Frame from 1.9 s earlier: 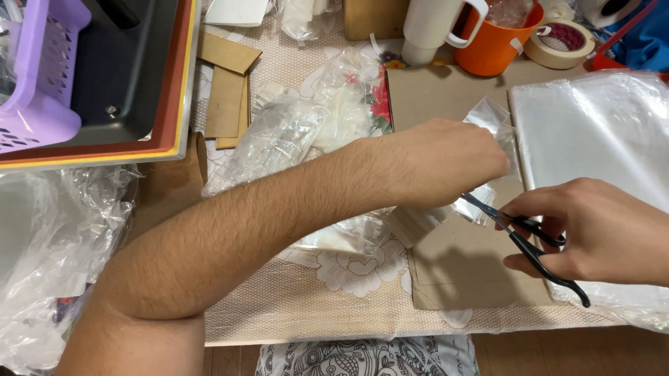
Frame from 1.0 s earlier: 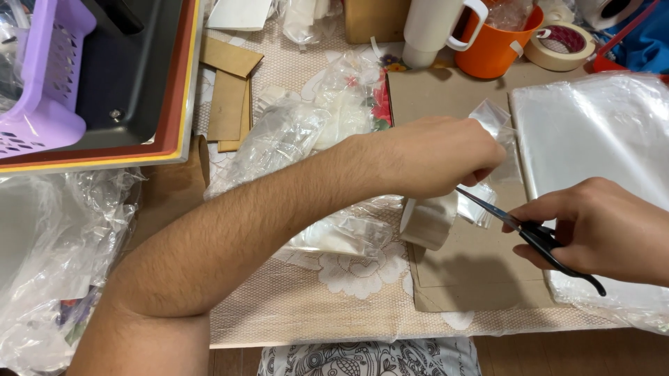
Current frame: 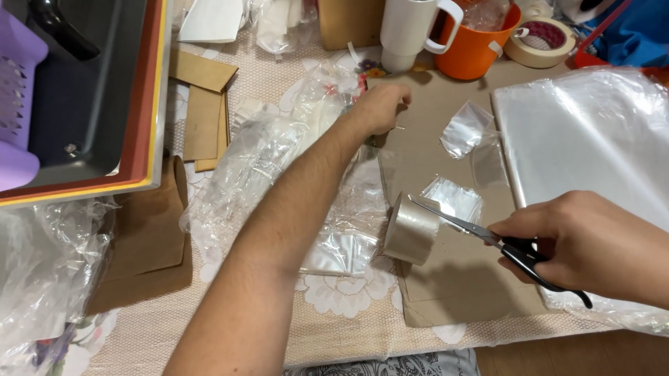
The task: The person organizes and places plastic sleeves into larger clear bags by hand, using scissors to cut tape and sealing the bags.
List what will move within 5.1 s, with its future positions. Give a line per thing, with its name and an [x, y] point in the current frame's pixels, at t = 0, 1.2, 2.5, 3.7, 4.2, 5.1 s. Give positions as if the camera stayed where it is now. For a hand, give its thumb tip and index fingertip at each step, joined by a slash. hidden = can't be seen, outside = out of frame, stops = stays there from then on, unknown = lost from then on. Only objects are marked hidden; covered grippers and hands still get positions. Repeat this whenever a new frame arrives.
black-handled scissors: [505, 245] [530, 210] [488, 230] [497, 231] [495, 229] [533, 226]
roll of clear packing tape: [411, 230] [408, 229] [411, 222] [417, 220] [411, 223] [419, 216]
left hand: [386, 117]/[405, 110] [442, 215]/[432, 207] [445, 185]/[433, 189] [435, 174]/[435, 191] [435, 216]/[469, 141] [428, 194]/[450, 129]
right hand: [511, 262]/[494, 251] [562, 205]/[556, 184] [483, 275]/[484, 225] [497, 270]/[484, 228] [495, 257]/[488, 223] [503, 252]/[549, 217]

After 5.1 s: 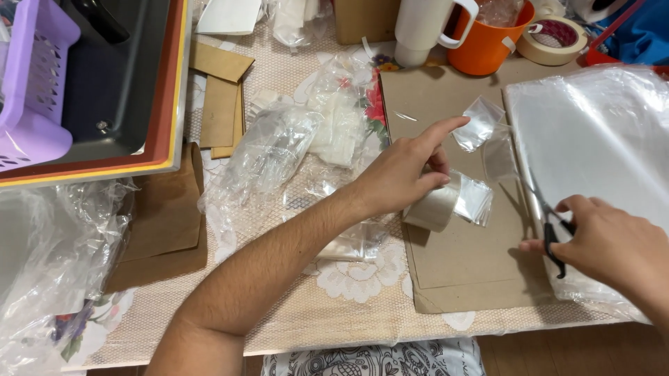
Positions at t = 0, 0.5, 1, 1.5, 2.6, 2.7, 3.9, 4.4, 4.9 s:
black-handled scissors: [547, 214] [491, 218] stops
roll of clear packing tape: [432, 205] [431, 206] [430, 210] [434, 213] [291, 53] [283, 63] [287, 67] stops
clear bag with flat stack of long sleeves: [350, 243] [350, 243] [350, 243] [350, 243] [350, 243] [350, 243] [348, 239] [347, 243] [333, 241]
left hand: [444, 181]/[467, 117] [441, 183]/[466, 124] [441, 182]/[467, 123] [443, 190]/[471, 131] [236, 201]/[250, 168] [236, 200]/[252, 170] [316, 260]/[326, 212] [289, 288]/[288, 235] [321, 250]/[325, 218]
right hand: [515, 241]/[561, 209] [504, 234]/[508, 222] [457, 187]/[464, 183] [462, 186]/[465, 183] [305, 69]/[303, 69] [273, 65]/[280, 49] [355, 259]/[360, 192] [364, 275]/[386, 270] [368, 241]/[401, 161]

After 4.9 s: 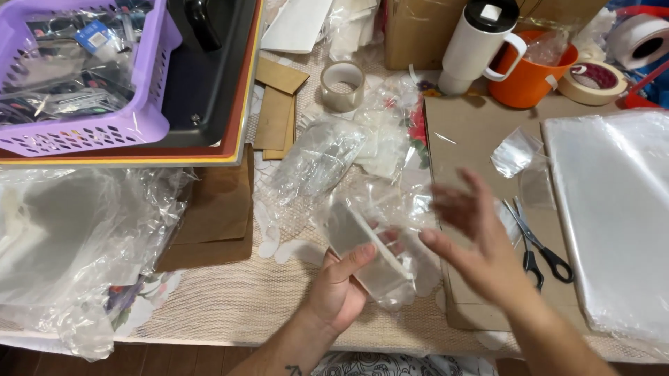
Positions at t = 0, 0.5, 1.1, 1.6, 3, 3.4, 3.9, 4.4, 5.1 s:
clear bag with flat stack of long sleeves: [369, 251] [358, 243] [390, 215] [396, 207] [411, 210] [415, 211] [419, 204] [422, 209] [407, 231]
left hand: [374, 250]/[375, 224] [328, 244]/[366, 215] [349, 233]/[352, 215] [357, 185]/[369, 177] [408, 191]/[416, 176] [401, 194]/[412, 183] [387, 189]/[394, 179] [388, 197]/[393, 190] [399, 212]/[405, 199]
right hand: [422, 245]/[454, 178] [407, 199]/[415, 117] [418, 133]/[423, 25] [500, 91]/[514, 29] [481, 197]/[499, 139] [479, 192]/[512, 135] [487, 237]/[534, 132] [475, 241]/[535, 167] [471, 227]/[515, 155]

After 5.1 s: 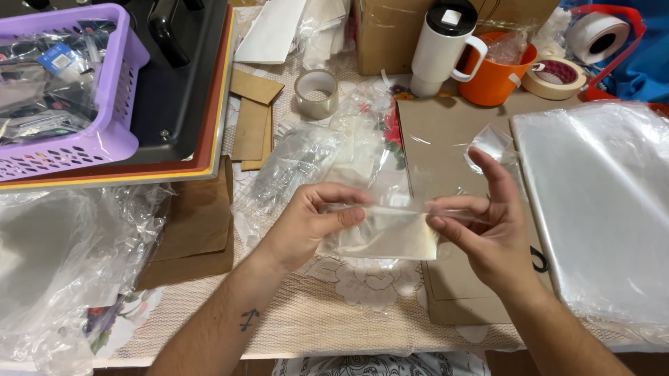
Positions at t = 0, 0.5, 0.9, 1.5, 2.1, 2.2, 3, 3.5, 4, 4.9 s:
clear bag with flat stack of long sleeves: [387, 232] [395, 226] [418, 213] [389, 207] [399, 269] [402, 260] [378, 223] [384, 222] [389, 226] [382, 233]
left hand: [364, 215]/[369, 201] [359, 212]/[361, 197] [374, 240]/[376, 196] [380, 208]/[376, 189] [383, 260]/[398, 190] [384, 259]/[391, 200] [389, 259]/[370, 204] [384, 262]/[386, 202] [390, 264]/[389, 210] [387, 273]/[373, 215]
right hand: [434, 224]/[471, 152] [431, 256]/[481, 165] [451, 221]/[508, 160] [416, 230]/[454, 164] [439, 254]/[458, 176] [436, 248]/[470, 163] [443, 248]/[451, 254] [434, 262]/[457, 255] [418, 245]/[460, 253] [427, 241]/[426, 227]

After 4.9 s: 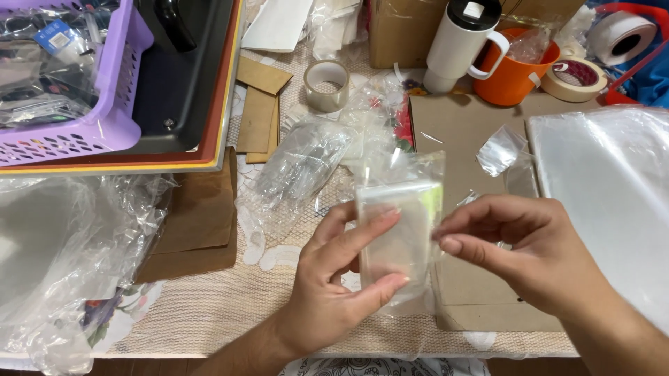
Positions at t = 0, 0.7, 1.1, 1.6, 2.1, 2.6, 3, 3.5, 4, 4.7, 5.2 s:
clear bag with flat stack of long sleeves: [397, 238] [381, 242] [398, 260] [411, 249] [409, 223] [398, 217] [365, 221] [364, 211] [449, 105] stops
left hand: [402, 280]/[392, 220] [364, 253]/[355, 206] [376, 270]/[377, 219] [398, 250]/[411, 202] [404, 242]/[408, 227] [387, 244]/[393, 233] [337, 243]/[345, 238] [323, 218]/[334, 220] [314, 188]/[326, 188] [351, 222]/[357, 208] [282, 194]/[267, 166]
right hand: [445, 248]/[443, 233] [426, 231]/[420, 220] [428, 267]/[420, 254] [408, 252]/[388, 226] [399, 199]/[400, 187] [419, 150]/[400, 154] [395, 172]/[377, 175] [398, 188]/[391, 186] [482, 97]/[492, 97] [480, 241]/[489, 181] [407, 192]/[409, 164]

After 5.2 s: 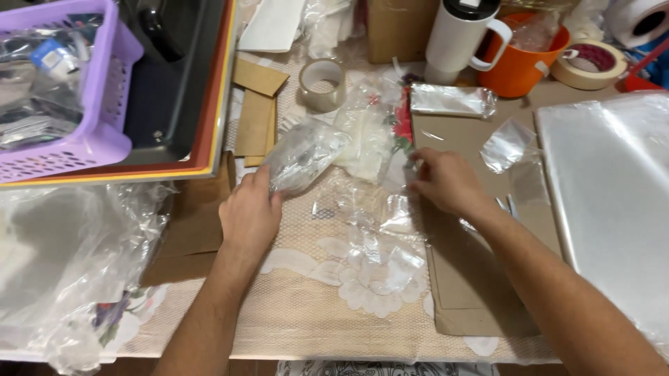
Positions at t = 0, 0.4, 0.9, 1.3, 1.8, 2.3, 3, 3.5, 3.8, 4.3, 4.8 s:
crinkled bag of silvery clear sleeves: [301, 157] [297, 163] [305, 153] [288, 124] [257, 130] stops
empty clear plastic bag: [392, 204] [400, 209] [437, 209] [433, 213] [397, 219] [294, 235] [260, 242] [228, 240] stops
empty clear plastic bag: hidden hidden hidden hidden hidden [379, 227] [381, 219] [422, 183] [417, 223] [368, 232] [368, 232]
left hand: [282, 196]/[267, 169] [309, 205]/[285, 165] [315, 188]/[284, 129] [302, 149]/[259, 111] [337, 167]/[309, 131] [253, 219]/[258, 207] [269, 216]/[254, 181] [382, 207]/[391, 201] [352, 219]/[355, 217] [360, 182]/[332, 140] [344, 152]/[343, 152]
right hand: [408, 192]/[410, 162] [440, 158]/[428, 152] [473, 166]/[462, 159] [461, 183]/[449, 179] [432, 191]/[422, 183] [387, 226]/[385, 198] [411, 213]/[405, 206] [472, 160]/[469, 152] [495, 186]/[486, 179] [378, 124]/[397, 86] [377, 116]/[381, 111]

